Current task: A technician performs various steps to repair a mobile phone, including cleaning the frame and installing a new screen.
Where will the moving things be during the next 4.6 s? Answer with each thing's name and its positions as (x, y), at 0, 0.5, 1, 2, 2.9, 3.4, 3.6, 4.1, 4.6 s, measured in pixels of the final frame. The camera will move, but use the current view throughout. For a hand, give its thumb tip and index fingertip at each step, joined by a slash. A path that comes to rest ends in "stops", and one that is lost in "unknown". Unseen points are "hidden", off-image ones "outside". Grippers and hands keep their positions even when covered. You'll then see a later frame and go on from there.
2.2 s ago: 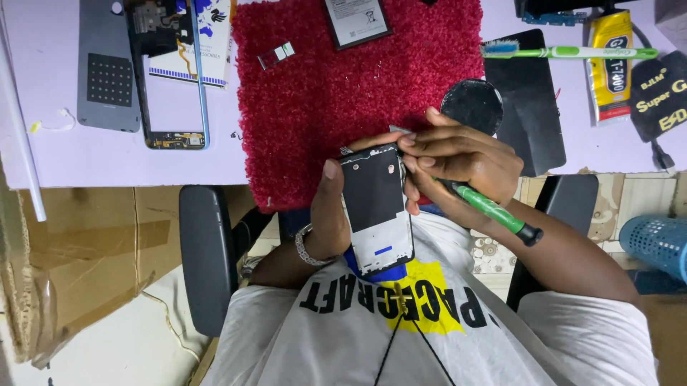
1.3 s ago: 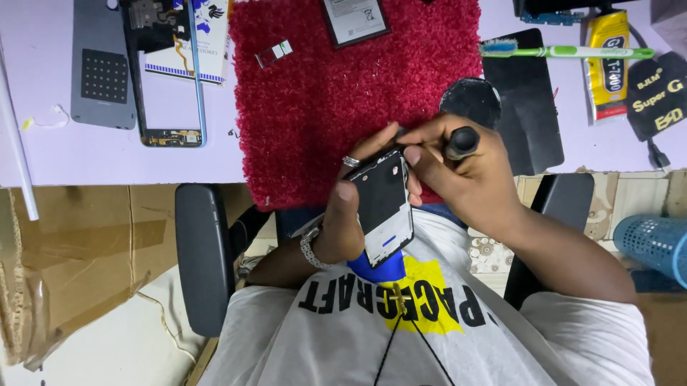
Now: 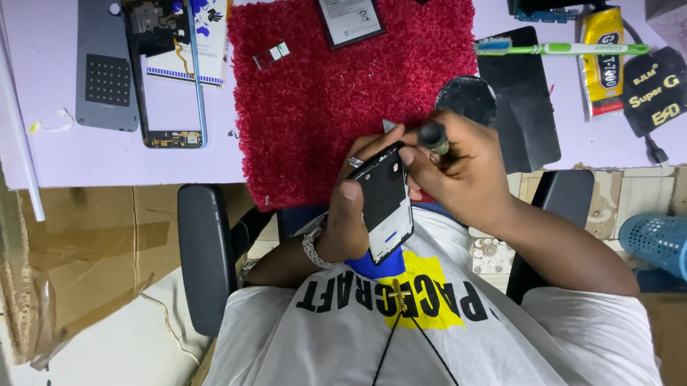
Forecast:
silver and black phone chassis: (383, 203) (384, 206) (379, 206) (382, 200) (370, 199) (375, 194) (375, 198) (375, 195) (370, 196)
green screwdriver: (436, 140) (424, 170) (553, 177) (433, 194) (503, 179) (405, 239) (432, 243) (566, 152) (434, 230)
thin strip of old adhesive: hidden hidden hidden hidden hidden (357, 199) (390, 193) (429, 165) (469, 135)
left hand: (340, 182)/(393, 131) (342, 180)/(393, 131) (329, 172)/(396, 133) (330, 198)/(383, 141) (305, 166)/(381, 118) (320, 185)/(385, 123) (319, 177)/(387, 126) (302, 163)/(371, 116) (301, 179)/(362, 127)
right hand: (403, 151)/(405, 141) (405, 147)/(404, 145) (495, 164)/(497, 182) (401, 155)/(404, 153) (486, 107)/(494, 119) (365, 218)/(373, 206) (400, 216)/(413, 207) (561, 90)/(569, 61) (401, 189)/(403, 180)

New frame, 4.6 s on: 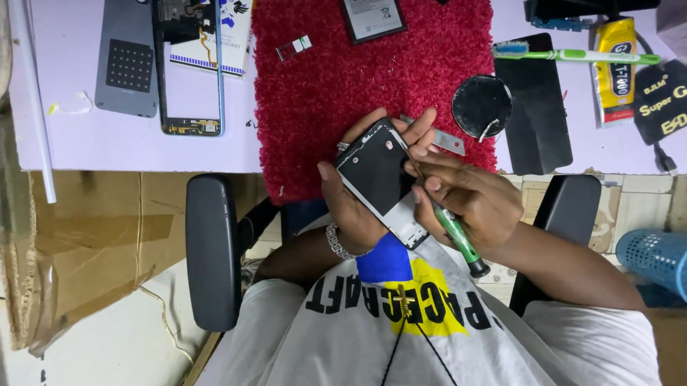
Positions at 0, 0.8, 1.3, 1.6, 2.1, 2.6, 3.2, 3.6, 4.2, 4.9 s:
silver and black phone chassis: (389, 184) (394, 182) (393, 187) (391, 185) (434, 178) (464, 153) (469, 190) (439, 197) (430, 154) (415, 141)
green screwdriver: (449, 223) (448, 214) (455, 218) (472, 218) (552, 141) (606, 142) (597, 155) (562, 173) (537, 152) (563, 137)
left hand: (321, 165)/(385, 117) (329, 166)/(395, 119) (329, 173)/(392, 119) (310, 167)/(372, 114) (325, 168)/(369, 128) (399, 158)/(423, 125) (349, 203)/(433, 157) (425, 205)/(436, 139) (404, 181)/(448, 169) (434, 149)/(464, 135)
right hand: (417, 181)/(419, 173) (409, 174)/(431, 182) (421, 172)/(440, 193) (432, 177)/(443, 178) (475, 136)/(480, 122) (592, 138)/(586, 82) (549, 130)/(565, 108) (529, 147)/(537, 116) (496, 136)/(496, 104) (518, 116)/(510, 91)

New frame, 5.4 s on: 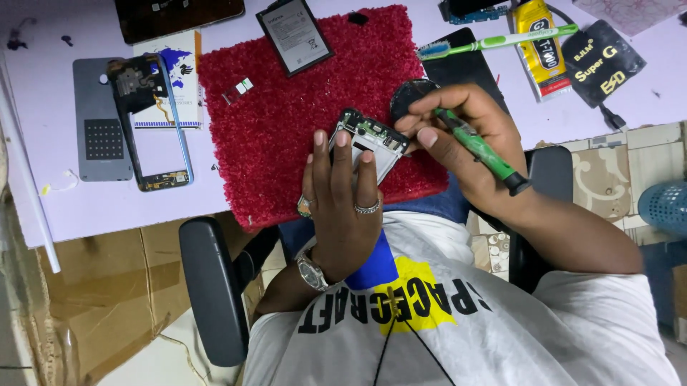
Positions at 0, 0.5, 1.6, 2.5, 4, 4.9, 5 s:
silver and black phone chassis: (356, 161) (358, 161) (279, 162) (314, 217) (348, 216) stops
green screwdriver: (472, 143) (432, 159) (362, 133) (431, 207) (430, 183) (436, 199) (434, 201)
left hand: (364, 163)/(370, 153) (376, 162)/(373, 146) (298, 164)/(289, 144) (304, 238)/(290, 151) (338, 226)/(341, 151) (309, 193)/(350, 146) (308, 194)/(349, 147)
right hand: (422, 134)/(418, 111) (388, 140)/(402, 125) (316, 131)/(317, 118) (370, 180)/(383, 164) (357, 180)/(371, 166) (352, 175)/(361, 169) (352, 176)/(361, 171)

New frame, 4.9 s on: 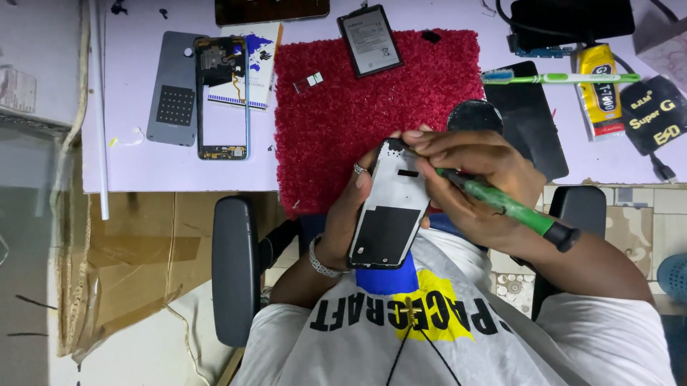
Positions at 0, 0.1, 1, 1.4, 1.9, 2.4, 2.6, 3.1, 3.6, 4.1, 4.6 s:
green screwdriver: (491, 197) (487, 200) (471, 211) (469, 213) (478, 206) (484, 184) (482, 184) (485, 187) (486, 187) (481, 196) (480, 207)
right hand: (411, 163)/(420, 159) (411, 165)/(420, 162) (405, 188)/(415, 179) (399, 177)/(415, 174) (405, 169)/(419, 169) (410, 165)/(420, 162) (411, 163)/(422, 163) (414, 169)/(421, 165) (420, 174)/(425, 163) (400, 172)/(412, 178) (397, 168)/(410, 179)

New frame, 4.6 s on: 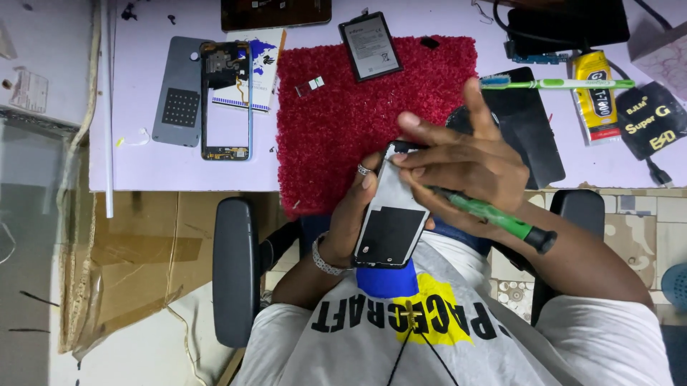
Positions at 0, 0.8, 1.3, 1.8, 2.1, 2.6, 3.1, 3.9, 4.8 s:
silver and black phone chassis: (394, 205) (396, 197) (391, 193) (392, 191) (395, 189) (394, 190) (394, 189) (397, 193) (369, 184)
green screwdriver: (478, 209) (474, 200) (462, 197) (459, 193) (469, 183) (466, 184) (471, 183) (469, 192) (428, 110)
left hand: (372, 175)/(407, 147) (371, 167)/(406, 139) (371, 156)/(409, 138) (375, 143)/(406, 123) (378, 148)/(407, 127) (375, 158)/(402, 136) (371, 154)/(400, 132) (377, 157)/(407, 136) (335, 161)/(362, 113)
right hand: (397, 170)/(409, 181) (399, 159)/(413, 176) (390, 160)/(402, 174) (390, 164)/(398, 173) (396, 150)/(407, 161) (398, 151)/(406, 152) (393, 164)/(408, 174) (401, 157)/(410, 163) (505, 104)/(516, 70)

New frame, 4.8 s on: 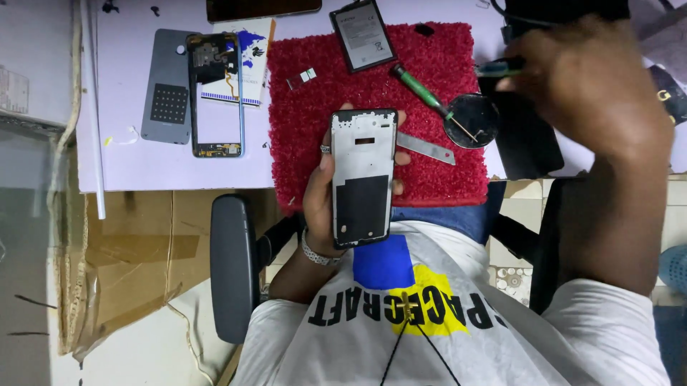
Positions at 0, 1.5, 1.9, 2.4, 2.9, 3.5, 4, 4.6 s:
silver and black phone chassis: (363, 178) (381, 180) (379, 187) (378, 178) (374, 169) (352, 166) (359, 161) (408, 110)
green and white toothbrush: (547, 69) (461, 125) (440, 136) (446, 113) (497, 78) (531, 24) (501, 47) (501, 47)
left hand: (328, 155)/(354, 105) (340, 164)/(398, 125) (345, 165)/(410, 144) (299, 152)/(385, 117) (322, 159)/(396, 125) (297, 156)/(330, 97) (302, 146)/(366, 112) (375, 179)/(353, 137)
right hand: (500, 93)/(512, 58) (446, 134)/(475, 110) (416, 136)/(442, 129) (409, 139)/(450, 150) (453, 96)/(502, 104) (529, 28)/(545, 16) (399, 179)/(365, 173) (437, 101)/(422, 88)

